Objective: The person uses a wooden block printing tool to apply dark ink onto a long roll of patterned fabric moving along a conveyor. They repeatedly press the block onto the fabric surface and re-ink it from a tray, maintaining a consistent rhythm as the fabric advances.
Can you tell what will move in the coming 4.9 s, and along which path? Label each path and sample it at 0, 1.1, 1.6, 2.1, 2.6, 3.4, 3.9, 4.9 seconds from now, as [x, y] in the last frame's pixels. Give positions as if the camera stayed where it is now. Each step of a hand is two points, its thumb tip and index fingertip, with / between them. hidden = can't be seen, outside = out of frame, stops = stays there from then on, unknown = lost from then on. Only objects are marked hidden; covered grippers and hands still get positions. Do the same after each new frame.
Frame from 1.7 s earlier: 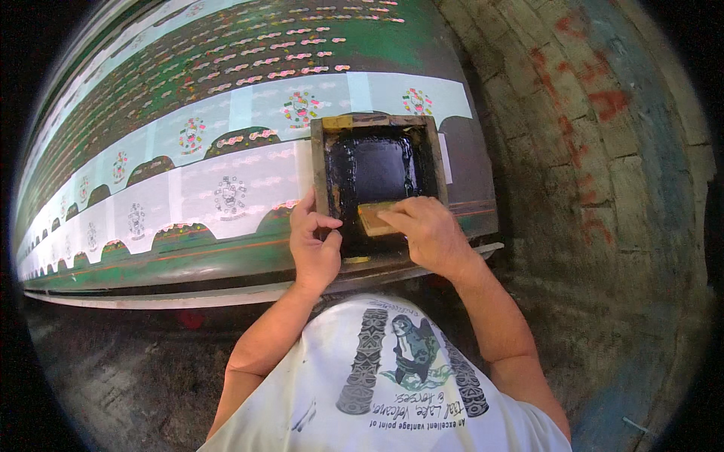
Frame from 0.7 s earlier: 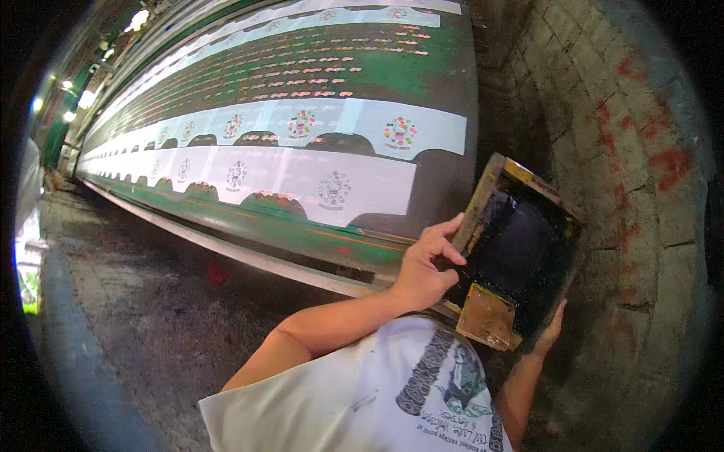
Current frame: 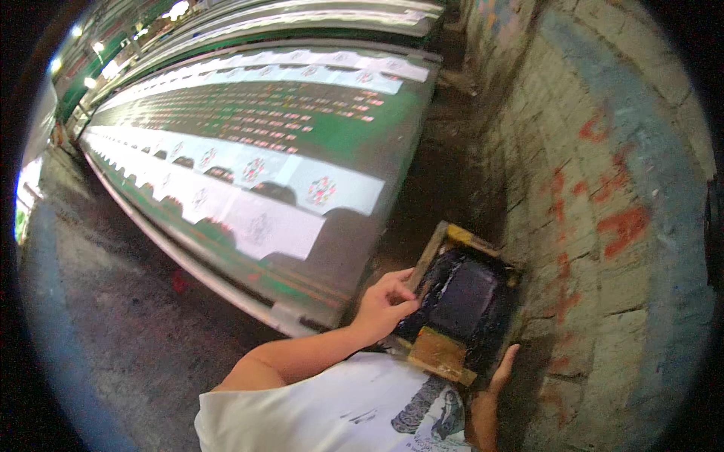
wooden screen-printing frame with black ink: [460, 303] [480, 118] [455, 72] [441, 39] [437, 28] [441, 11] [443, 0] outside
small wooden squeegee: [439, 353] [490, 151] [476, 95] [459, 52] [453, 37] [452, 18] [454, 4] outside
left hand: [417, 306]/[411, 301] [462, 120]/[459, 122] [447, 67]/[451, 70] [438, 41]/[437, 42] [438, 26]/[436, 26] [438, 9]/[437, 9] [443, 1]/[442, 0] outside
right hand: [517, 344]/[493, 334] [520, 138]/[506, 140] [486, 87]/[479, 90] [466, 46]/[456, 50] [452, 33]/[446, 37] [456, 15]/[453, 20] [457, 2]/[451, 6] outside

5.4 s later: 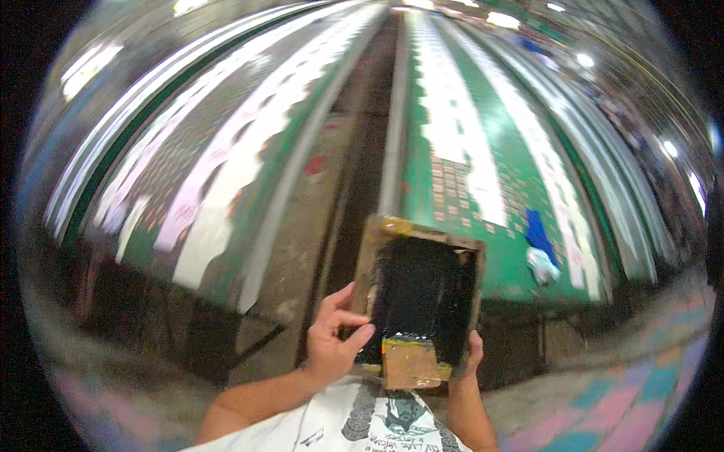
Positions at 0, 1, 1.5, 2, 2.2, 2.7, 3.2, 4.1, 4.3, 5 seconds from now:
wooden screen-printing frame with black ink: [419, 297] [191, 298] [197, 248] [225, 249] [225, 251] [225, 254] [229, 263] [230, 262] [228, 260] [225, 244]
small wooden squeegee: [411, 364] [234, 320] [238, 255] [263, 256] [257, 258] [247, 260] [221, 253] [225, 259] [246, 264] [261, 253]
left hand: [371, 328]/[366, 325] [197, 354]/[176, 342] [207, 292]/[193, 284] [239, 289]/[232, 286] [240, 292]/[233, 289] [239, 295]/[233, 292] [239, 304]/[234, 305] [232, 301]/[221, 297] [231, 298]/[219, 295] [237, 288]/[226, 281]
right hand: [474, 333]/[456, 319] [223, 253]/[220, 251] [227, 209]/[222, 208] [260, 221]/[245, 208] [279, 245]/[255, 243] [264, 243]/[243, 255] [228, 235]/[216, 248] [237, 244]/[220, 260] [262, 255]/[242, 264] [273, 221]/[261, 217]

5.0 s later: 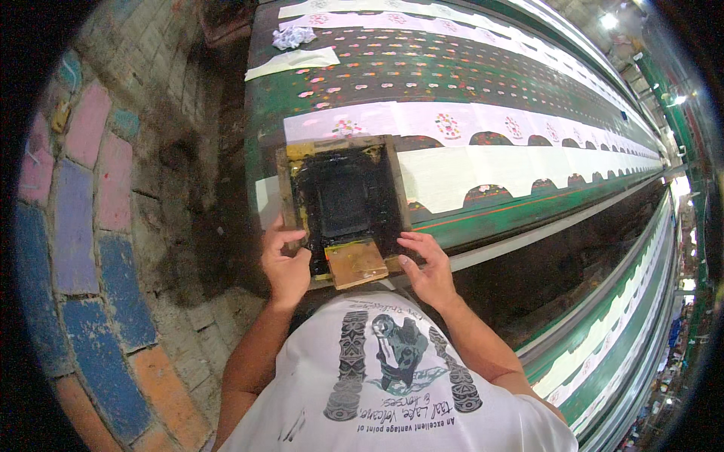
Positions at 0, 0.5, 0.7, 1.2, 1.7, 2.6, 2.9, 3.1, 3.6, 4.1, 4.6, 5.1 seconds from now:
wooden screen-printing frame with black ink: [345, 209] [432, 193] [440, 190] [438, 189] [441, 192] [439, 194] [438, 193] [455, 189] [513, 179] [508, 177] [515, 178] [515, 178]
small wooden squeegee: [355, 263] [443, 240] [450, 237] [455, 234] [437, 163] [454, 234] [451, 239] [469, 235] [524, 220] [531, 215] [519, 175] [514, 169]
left hand: [303, 247]/[301, 235] [393, 230]/[396, 218] [399, 227]/[400, 216] [404, 227]/[405, 216] [401, 217]/[398, 205] [406, 226]/[404, 196] [402, 229]/[406, 208] [415, 226]/[420, 209] [485, 211]/[491, 197] [483, 208]/[486, 198] [492, 204]/[487, 182] [494, 198]/[489, 181]
right hand: [401, 260]/[399, 241] [479, 240]/[479, 224] [479, 246]/[479, 231] [469, 244]/[454, 231] [459, 165]/[437, 159] [469, 249]/[449, 232] [485, 235]/[485, 215] [506, 221]/[501, 211] [547, 217]/[545, 207] [535, 229]/[530, 215] [530, 178]/[517, 175] [522, 174]/[508, 168]

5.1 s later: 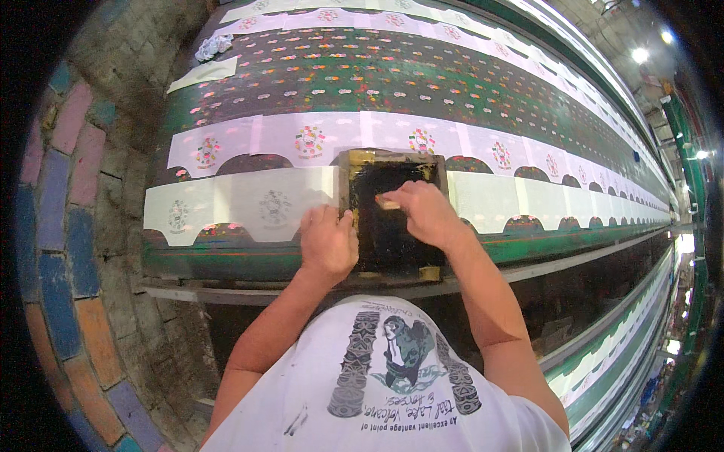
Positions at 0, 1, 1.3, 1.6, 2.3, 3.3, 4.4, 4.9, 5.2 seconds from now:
wooden screen-printing frame with black ink: [393, 212] [409, 213] [464, 211] [489, 211] [488, 210] [490, 212] [530, 210] [548, 211] [545, 209]
small wooden squeegee: [395, 200] [415, 266] [469, 260] [492, 257] [501, 251] [494, 223] [533, 251] [555, 248] [556, 246]
left hand: [351, 234]/[348, 213] [359, 247]/[365, 231] [422, 242]/[430, 231] [450, 240]/[455, 230] [450, 240]/[453, 231] [458, 229]/[457, 213] [501, 236]/[509, 226] [524, 233]/[529, 224] [521, 232]/[525, 224]
right hand: [408, 209]/[386, 198] [460, 260]/[460, 247] [499, 260]/[499, 248] [518, 260]/[518, 248] [509, 263]/[500, 251] [503, 232]/[488, 219] [550, 252]/[552, 241] [564, 255]/[567, 243] [560, 256]/[557, 246]

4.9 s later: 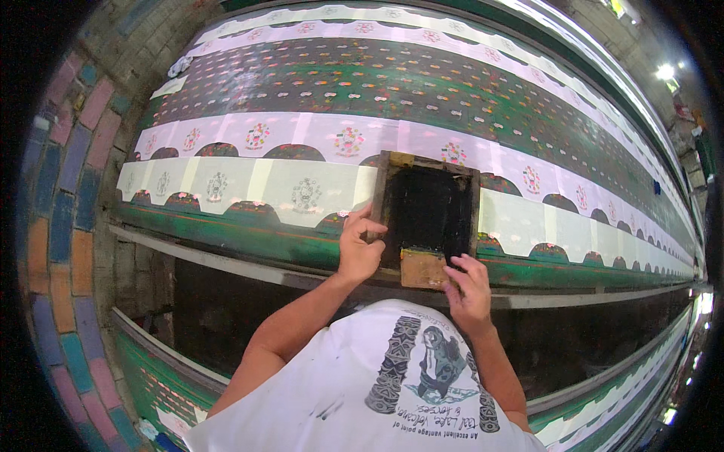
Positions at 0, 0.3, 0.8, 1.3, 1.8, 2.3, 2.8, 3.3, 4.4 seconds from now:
wooden screen-printing frame with black ink: [427, 218] [425, 215] [422, 219] [422, 221] [421, 220] [423, 220] [493, 229] [514, 233] [511, 237]
small wooden squeegee: [423, 270] [421, 268] [426, 244] [426, 183] [419, 246] [418, 269] [490, 277] [520, 278] [519, 202]
left hand: [379, 241]/[383, 230] [378, 240]/[382, 230] [378, 242]/[379, 234] [375, 244]/[374, 241] [375, 242]/[375, 241] [374, 242]/[373, 239] [447, 251]/[451, 249] [477, 253]/[479, 252] [471, 240]/[473, 227]
right hand: [444, 285]/[448, 268] [432, 285]/[420, 267] [447, 249]/[429, 236] [443, 191]/[424, 177] [429, 263]/[413, 240] [430, 285]/[437, 262] [519, 283]/[524, 268] [523, 294]/[525, 278] [526, 208]/[512, 196]

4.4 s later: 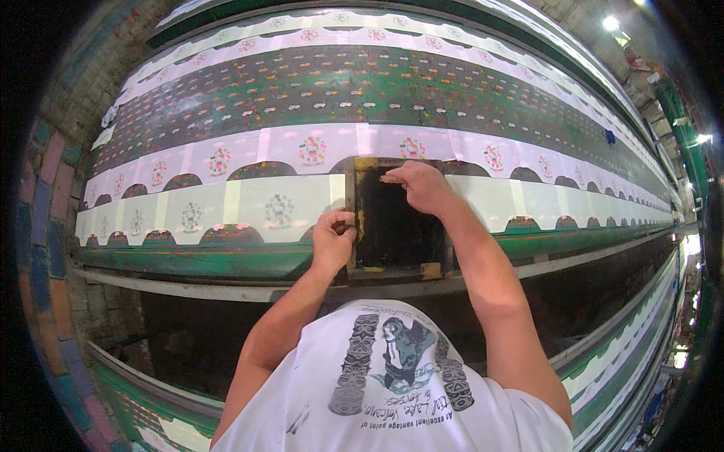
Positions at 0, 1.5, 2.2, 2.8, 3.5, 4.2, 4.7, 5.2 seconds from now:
wooden screen-printing frame with black ink: [399, 218] [481, 218] [484, 210] [488, 215] [487, 217] [505, 212] [543, 214] [541, 212]
small wooden squeegee: [397, 179] [485, 259] [499, 250] [486, 180] [492, 249] [507, 255] [544, 249] [552, 246]
left hand: [352, 229]/[351, 216] [441, 243]/[446, 230] [449, 237]/[451, 224] [456, 234]/[454, 214] [451, 234]/[454, 215] [471, 240]/[478, 230] [517, 236]/[521, 230] [519, 234]/[521, 230]
right hand: [407, 184]/[388, 174] [510, 259]/[514, 246] [506, 258]/[497, 248] [496, 185]/[482, 176] [498, 260]/[487, 248] [531, 258]/[532, 246] [563, 255]/[564, 245] [554, 260]/[554, 246]

